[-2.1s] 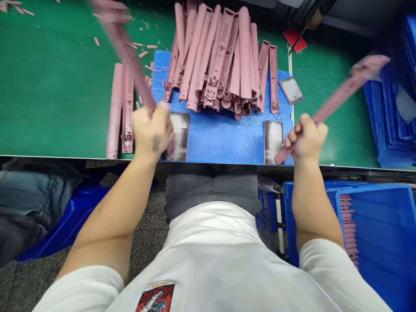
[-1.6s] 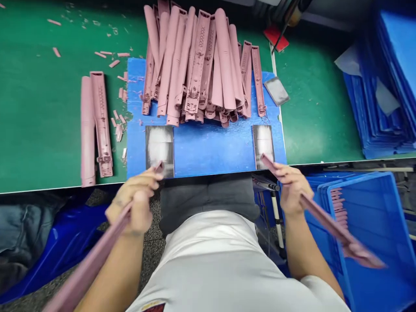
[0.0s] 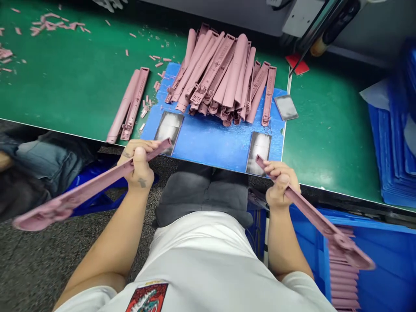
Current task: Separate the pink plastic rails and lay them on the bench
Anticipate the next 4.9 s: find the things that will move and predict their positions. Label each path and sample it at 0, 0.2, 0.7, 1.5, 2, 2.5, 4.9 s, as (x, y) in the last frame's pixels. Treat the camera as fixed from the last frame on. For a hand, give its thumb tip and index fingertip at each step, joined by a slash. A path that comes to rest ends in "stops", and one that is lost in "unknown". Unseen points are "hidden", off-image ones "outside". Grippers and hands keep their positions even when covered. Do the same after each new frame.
pink plastic rail: (94, 186) (93, 87) (109, 187) hidden hidden hidden hidden
pink plastic rail: (313, 215) (333, 141) (283, 213) (235, 72) hidden hidden hidden
pink plastic rail: (124, 106) (124, 106) (124, 106) (124, 106) (120, 100) (63, 76) hidden
left hand: (141, 143)/(147, 151) (147, 110)/(150, 127) (148, 142)/(151, 148) (204, 63)/(215, 46) (123, 118)/(127, 116) (84, 99)/(93, 104) unknown
right hand: (288, 174)/(273, 176) (290, 138)/(276, 156) (273, 171)/(263, 169) (243, 58)/(234, 50) (148, 142)/(146, 146) (135, 104)/(140, 104) unknown

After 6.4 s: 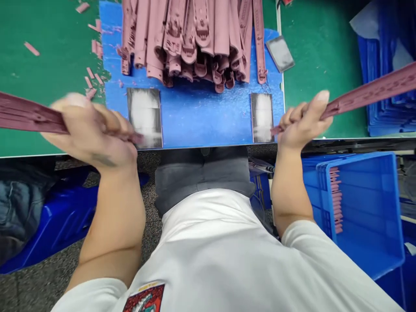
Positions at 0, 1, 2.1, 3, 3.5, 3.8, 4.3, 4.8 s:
pink plastic rail: (36, 117) (32, 98) outside (1, 20) outside (49, 5) (63, 3) outside
pink plastic rail: (361, 97) (358, 101) (350, 96) (363, 50) (344, 94) (317, 25) (311, 23) (319, 15)
left hand: (61, 96)/(78, 126) (83, 91)/(92, 125) (49, 63)/(74, 101) (30, 34)/(54, 72) (55, 41)/(66, 89) (104, 34)/(85, 39) (116, 41)/(95, 50) (116, 36)/(101, 46)
right hand: (337, 87)/(306, 118) (335, 88)/(302, 119) (333, 70)/(318, 91) (369, 41)/(320, 86) (341, 47)/(314, 89) (297, 17)/(290, 60) (289, 34)/(283, 63) (279, 32)/(282, 70)

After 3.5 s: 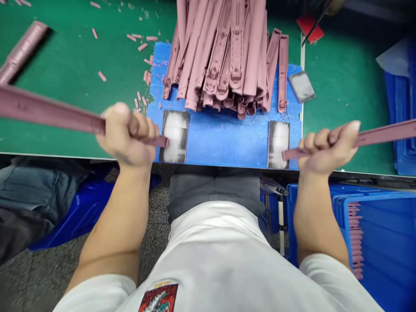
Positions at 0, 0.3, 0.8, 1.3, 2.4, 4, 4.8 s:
pink plastic rail: (68, 118) (126, 56) (135, 53) (138, 49) (129, 208) (31, 47) (72, 107)
pink plastic rail: (367, 137) (341, 70) (335, 67) (343, 64) (376, 211) (385, 111) (379, 82)
left hand: (127, 83)/(125, 116) (157, 71)/(144, 77) (164, 76)/(148, 83) (165, 73)/(153, 81) (161, 162)/(157, 172) (152, 101)/(147, 135) (128, 4)/(135, 5)
right hand: (365, 94)/(335, 127) (321, 62)/(312, 96) (312, 74)/(305, 97) (303, 73)/(303, 103) (339, 159)/(315, 171) (330, 113)/(317, 136) (347, 13)/(309, 12)

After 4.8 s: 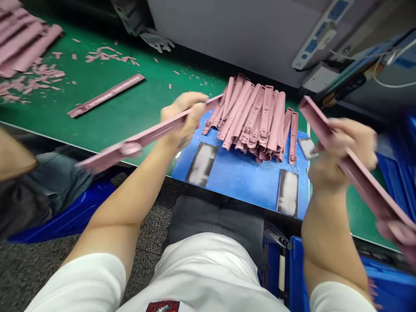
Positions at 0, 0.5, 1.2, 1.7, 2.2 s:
pink plastic rail: (153, 134) (224, 112) hidden hidden hidden
pink plastic rail: (358, 173) (267, 115) hidden hidden hidden
pink plastic rail: hidden hidden (193, 127) (221, 154) (206, 152)
pink plastic rail: (293, 138) (293, 138) (308, 140) (261, 161) (246, 162)
left hand: (214, 96)/(213, 93) (225, 105)/(230, 97) (194, 116)/(204, 113) (218, 136)/(234, 155) (208, 142)/(221, 154)
right hand: (335, 137)/(314, 124) (270, 101)/(264, 90) (298, 151)/(300, 151) (245, 191)/(239, 190) (216, 203)/(221, 202)

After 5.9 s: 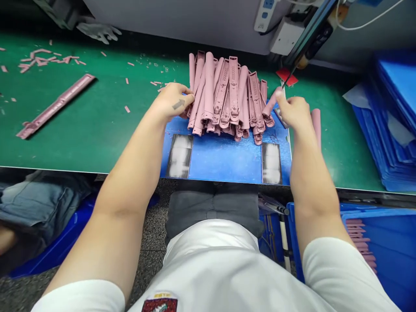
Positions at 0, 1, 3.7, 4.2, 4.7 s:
pink plastic rail: (272, 104) (227, 90) (334, 148) stops
pair of pink plastic rails: hidden hidden (278, 108) (309, 128) (306, 140)
pink plastic rail: hidden hidden (267, 108) (267, 108) (284, 104)
left hand: (196, 103)/(194, 98) (184, 125)/(202, 147) (244, 154)/(242, 129) unknown
right hand: (278, 99)/(278, 115) (222, 151)/(220, 133) (275, 150)/(271, 154) (292, 124)/(294, 133) (271, 116)/(276, 118)

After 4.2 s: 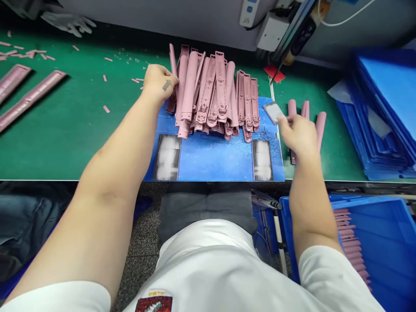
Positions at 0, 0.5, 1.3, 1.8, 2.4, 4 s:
pair of pink plastic rails: (296, 121) (292, 134) (292, 134) hidden hidden hidden
pink plastic rail: hidden (146, 91) (271, 117) (299, 123) (296, 131) hidden
pink plastic rail: (255, 103) (269, 98) (295, 115) (306, 123) (302, 131) hidden
pink plastic rail: hidden hidden hidden (173, 87) (182, 94) (293, 117)
pink plastic rail: hidden hidden hidden (250, 101) (274, 106) (300, 128)
pink plastic rail: hidden hidden hidden hidden (254, 108) (267, 94)
right hand: (280, 118)/(282, 127) (257, 111)/(263, 112) unknown

